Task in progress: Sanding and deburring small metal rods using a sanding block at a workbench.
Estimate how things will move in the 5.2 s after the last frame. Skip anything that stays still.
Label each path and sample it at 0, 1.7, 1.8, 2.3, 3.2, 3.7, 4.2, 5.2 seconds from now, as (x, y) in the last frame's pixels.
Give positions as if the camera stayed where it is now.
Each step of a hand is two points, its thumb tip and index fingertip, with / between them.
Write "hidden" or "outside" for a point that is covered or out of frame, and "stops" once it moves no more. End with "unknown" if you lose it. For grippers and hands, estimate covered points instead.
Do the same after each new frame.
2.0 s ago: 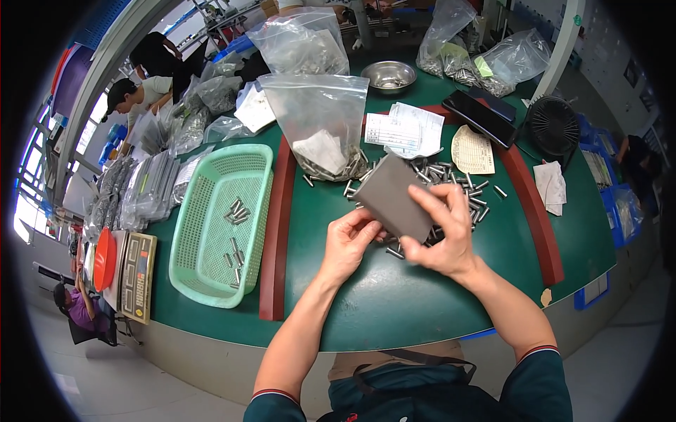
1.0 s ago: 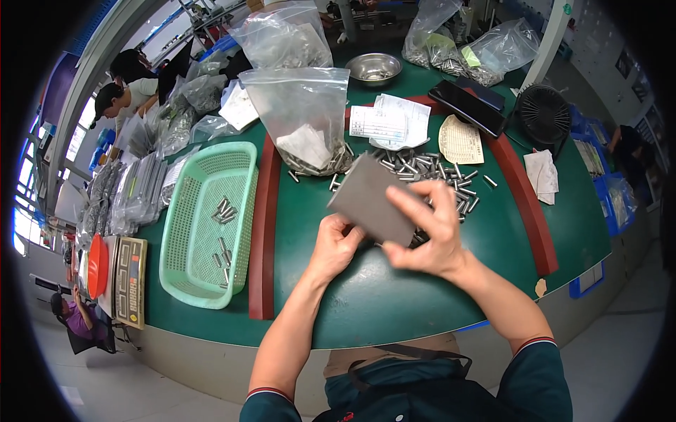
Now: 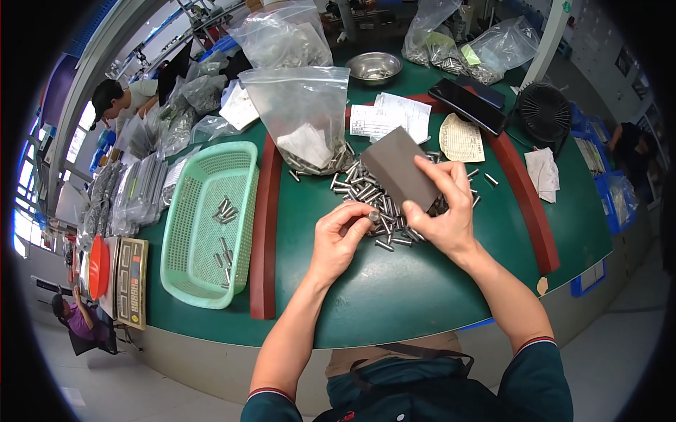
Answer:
gray sanding block: (402, 171) (403, 167) (382, 192) (386, 181) (373, 201) (399, 170) (362, 213) (399, 172)
right hand: (403, 214)/(414, 165) (399, 224)/(404, 172) (392, 242)/(394, 188) (396, 222)/(402, 173) (384, 248)/(385, 197) (399, 216)/(408, 166) (378, 250)/(377, 196) (403, 212)/(415, 163)

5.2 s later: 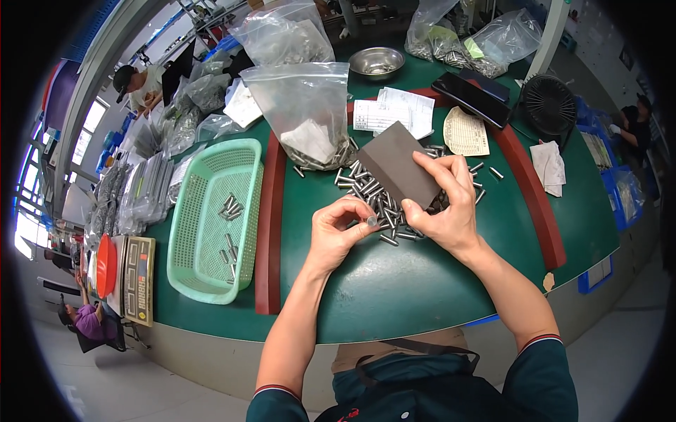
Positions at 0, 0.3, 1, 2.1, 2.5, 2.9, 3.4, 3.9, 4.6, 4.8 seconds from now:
gray sanding block: (400, 167) (370, 200) (405, 162) (362, 223) (397, 165) (405, 158) (370, 205) (381, 196) (372, 207) (399, 164)
left hand: (372, 229)/(366, 219) (372, 235)/(372, 223) (376, 228)/(366, 222) (369, 224)/(368, 207) (372, 231)/(375, 221) (373, 229)/(378, 222) (362, 228)/(367, 215) (365, 221)/(366, 208) (359, 214)/(364, 204) (372, 222)/(370, 212)
right hand: (405, 207)/(416, 157) (388, 241)/(387, 189) (409, 201)/(420, 154) (386, 250)/(382, 199) (401, 216)/(408, 167) (409, 204)/(417, 153) (385, 242)/(382, 194) (390, 244)/(393, 191) (383, 254)/(383, 202) (402, 211)/(410, 162)

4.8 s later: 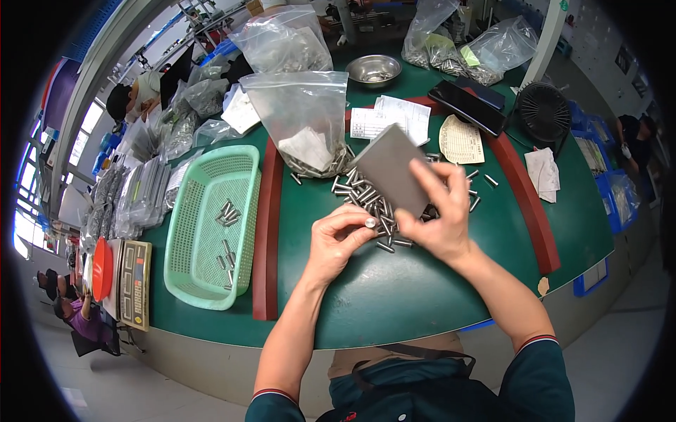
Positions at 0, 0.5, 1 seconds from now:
gray sanding block: (397, 172) (359, 235) (390, 184)
right hand: (400, 218)/(408, 170) (381, 258)/(380, 208) (395, 233)/(399, 184)

